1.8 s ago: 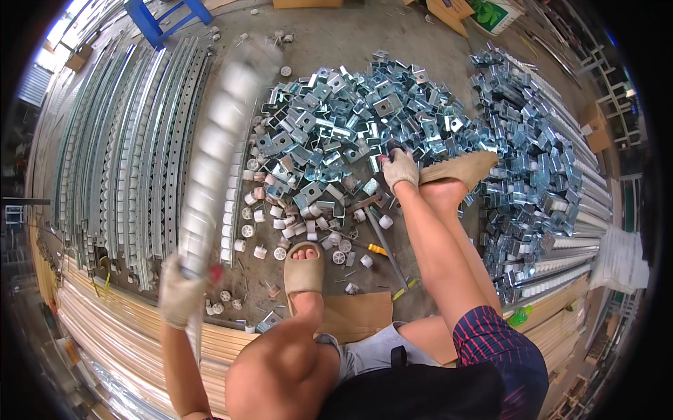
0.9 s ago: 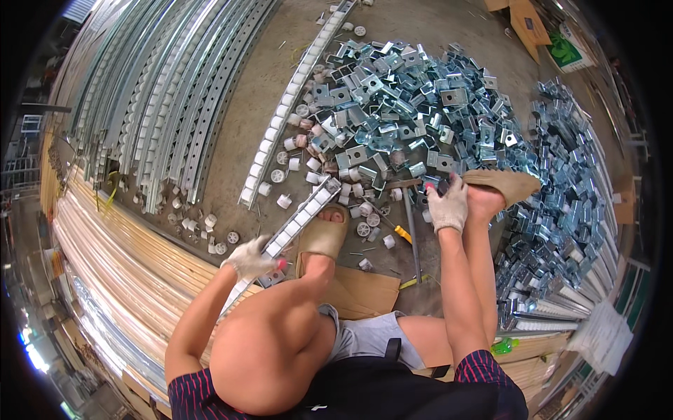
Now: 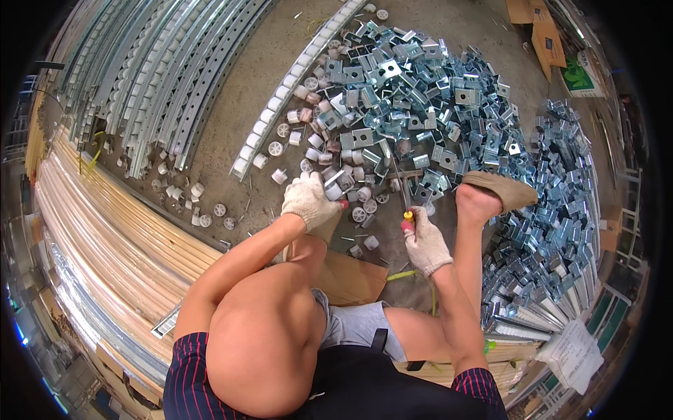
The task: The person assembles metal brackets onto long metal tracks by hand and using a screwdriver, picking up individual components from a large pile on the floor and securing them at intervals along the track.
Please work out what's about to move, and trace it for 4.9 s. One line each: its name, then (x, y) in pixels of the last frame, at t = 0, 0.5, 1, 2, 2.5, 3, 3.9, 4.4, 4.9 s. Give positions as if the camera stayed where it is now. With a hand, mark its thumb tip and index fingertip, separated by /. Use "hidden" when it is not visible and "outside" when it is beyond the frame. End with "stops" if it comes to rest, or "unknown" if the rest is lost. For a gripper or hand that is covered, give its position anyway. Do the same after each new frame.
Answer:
yellow and black screwdriver: (408, 215) (385, 211) (370, 216) (361, 198) (343, 224) (334, 230) (382, 218) (376, 228) (376, 228)
left hand: (342, 204)/(315, 184) (337, 197)/(315, 183) (335, 196)/(320, 186) (333, 197)/(317, 184) (333, 196)/(319, 182) (331, 196)/(318, 184) (327, 198)/(310, 185) (334, 218)/(317, 190) (344, 218)/(327, 192)
right hand: (403, 228)/(408, 211) (389, 221)/(395, 210) (369, 229)/(373, 211) (370, 208)/(372, 206) (346, 225)/(338, 225) (330, 235)/(335, 229) (378, 230)/(387, 206) (408, 214)/(422, 201) (428, 192)/(438, 182)

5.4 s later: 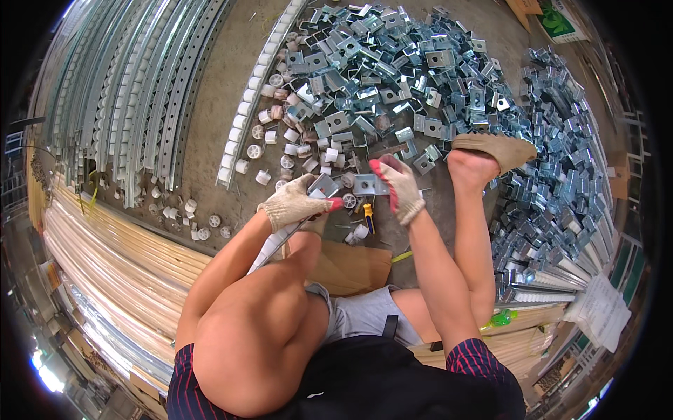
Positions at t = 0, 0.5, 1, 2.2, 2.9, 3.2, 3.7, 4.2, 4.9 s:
long metal track with white rollers: (319, 191) (318, 198) (320, 205) (311, 196) (312, 197) (313, 201) (313, 202) (276, 244) (318, 198)
hammer with gray metal handle: hidden hidden hidden (398, 187) (391, 196) (383, 197) (413, 176) (376, 196) (417, 186)
shiny metal bracket with hole: (368, 185) (342, 177) (339, 185) (330, 176) (331, 179) (329, 186) (327, 188) (317, 187) (328, 189)
left hand: (338, 206)/(319, 188) (325, 214)/(318, 186) (330, 212)/(324, 184) (324, 211)/(312, 177) (322, 210)/(317, 182) (323, 212)/(319, 184) (328, 213)/(318, 185) (321, 202)/(304, 179) (327, 210)/(306, 178)
right hand: (373, 161)/(374, 168) (348, 139)/(348, 151) (341, 153)/(335, 157) (400, 214)/(413, 206) (415, 218)/(406, 206) (412, 229)/(397, 210) (433, 208)/(427, 189) (402, 225)/(396, 206) (429, 214)/(423, 196)

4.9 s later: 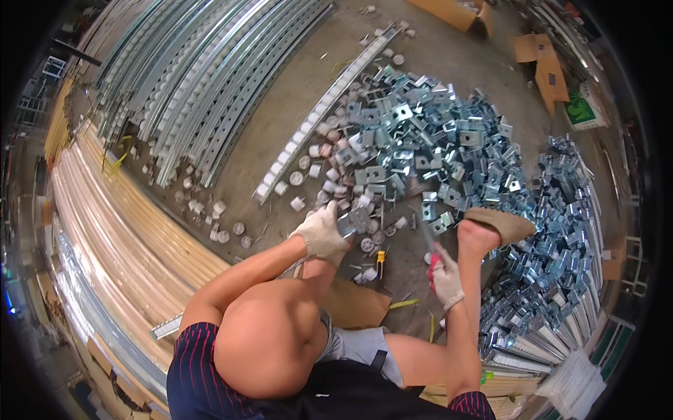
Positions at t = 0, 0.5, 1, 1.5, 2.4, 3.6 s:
long metal track with white rollers: (343, 228) (295, 253) (267, 257) (322, 241) (591, 269) hidden
hammer with gray metal handle: (428, 237) (378, 238) (410, 242) (408, 245) (405, 251) (405, 251)
shiny metal bracket with hole: (355, 222) (343, 215) (341, 210) (425, 225) (555, 250) hidden
left hand: (349, 240)/(336, 208) (344, 240)/(336, 211) (277, 275)/(267, 255) (300, 257)/(303, 233) (306, 200)/(308, 187) (214, 141)/(180, 131)
right hand: (433, 263)/(430, 247) (402, 272)/(397, 252) (405, 274)/(418, 255) (382, 260)/(379, 227) (577, 245)/(567, 240) (496, 231)/(497, 226)

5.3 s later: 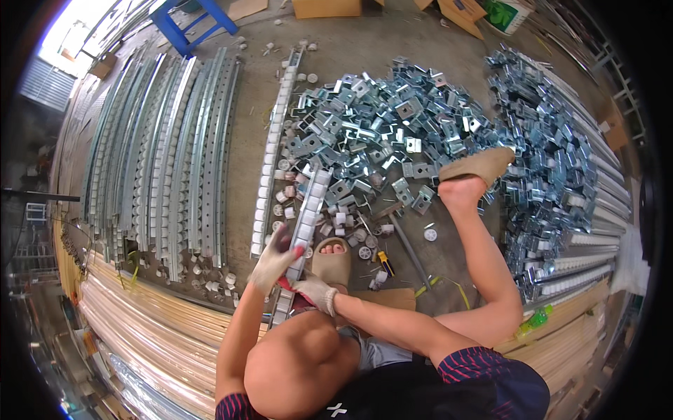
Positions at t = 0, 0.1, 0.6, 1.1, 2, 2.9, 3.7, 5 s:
long metal track with white rollers: (300, 239) (308, 241) (314, 266) (327, 236) (328, 230) (329, 228) (330, 227) (342, 246)
shiny metal bracket with hole: (403, 191) (403, 191) (399, 185) (402, 187) (357, 236) (362, 244) (363, 244) (350, 225)
left hand: (301, 251)/(285, 229) (322, 228)/(306, 219) (320, 281)/(312, 274) (339, 244)/(318, 242) (334, 227)/(325, 235) (330, 223)/(326, 233) (328, 227)/(324, 230) (354, 253)/(343, 240)
right hand: (282, 280)/(279, 274) (293, 277)/(294, 267) (407, 192)/(397, 178) (398, 194)/(403, 180) (362, 233)/(365, 228) (361, 241)/(363, 236) (364, 238)/(364, 236) (342, 200)/(342, 201)

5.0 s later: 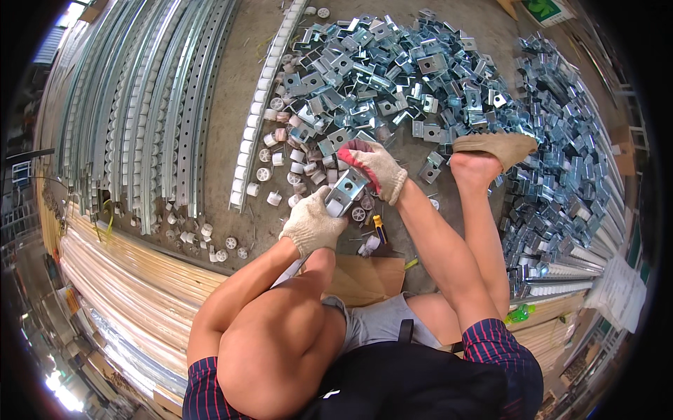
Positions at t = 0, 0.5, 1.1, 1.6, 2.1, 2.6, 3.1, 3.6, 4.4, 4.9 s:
long metal track with white rollers: (333, 207) (334, 211) (337, 213) (325, 207) (330, 215) (337, 209) (321, 213) (240, 280) (203, 251) (90, 232)
hammer with gray metal handle: hidden hidden hidden (400, 200) (406, 197) (462, 166) (372, 207) (405, 208) (398, 220) (398, 220)
shiny metal bracket with hole: (348, 186) (348, 192) (350, 194) (342, 185) (347, 195) (352, 192) (332, 201) (285, 191) (257, 176) (200, 359)
left hand: (347, 217)/(335, 200) (345, 222)/(335, 194) (351, 225)/(339, 191) (343, 220)/(324, 188) (346, 229)/(332, 201) (347, 226)/(329, 197) (339, 220)/(319, 194) (276, 233)/(259, 218) (207, 286)/(203, 286) (112, 237)/(114, 228)
right hand: (340, 153)/(340, 154) (337, 164)/(334, 168) (339, 168)/(337, 174) (401, 225)/(412, 213) (427, 213)/(417, 191) (437, 200)/(430, 196) (409, 215)/(408, 216) (411, 229)/(418, 219) (429, 181)/(443, 166) (386, 129)/(393, 112)

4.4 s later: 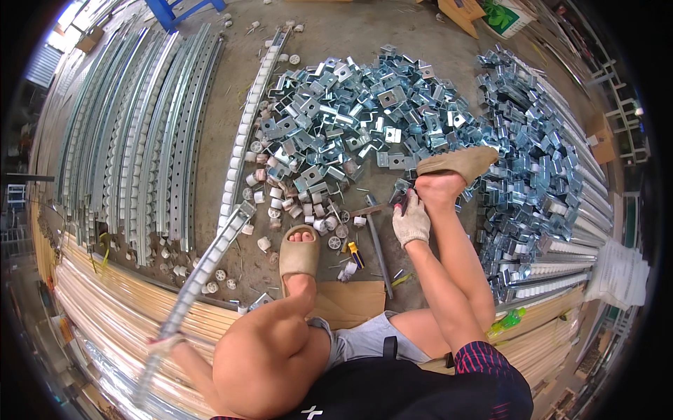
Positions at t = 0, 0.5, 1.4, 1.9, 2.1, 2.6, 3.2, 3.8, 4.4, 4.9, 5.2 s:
long metal track with white rollers: (195, 283) (94, 251) (257, 277) (290, 221) (292, 222) (303, 229) (301, 227) (297, 227) (298, 229) (298, 226) (304, 228)
yellow and black screwdriver: (353, 249) (353, 249) (353, 249) (353, 249) (353, 251) (343, 241) (315, 237) (336, 263) (343, 250) (371, 245) (348, 259)
shiny metal bracket with hole: (242, 214) (191, 373) hidden hidden hidden hidden hidden hidden hidden hidden hidden
shiny metal bracket with hole: hidden (348, 158) (396, 169) (370, 189) (375, 189) stops
left hand: (199, 316)/(195, 316) (114, 257)/(115, 251) (261, 304)/(243, 278) (301, 231)/(285, 211) (299, 236)/(280, 222) (308, 239)/(288, 232) (305, 239)/(290, 231) (307, 237)/(288, 233) (308, 237)/(289, 233) (310, 238)/(289, 224) (317, 240)/(295, 224)
right hand: (398, 206)/(411, 191) (352, 163)/(358, 146) (398, 159)/(393, 157) (376, 203)/(381, 196) (351, 257)/(361, 243) (358, 252)/(353, 240) (324, 252)/(329, 243) (340, 272)/(340, 250) (352, 254)/(347, 242) (375, 250)/(376, 235) (382, 190)/(398, 183)

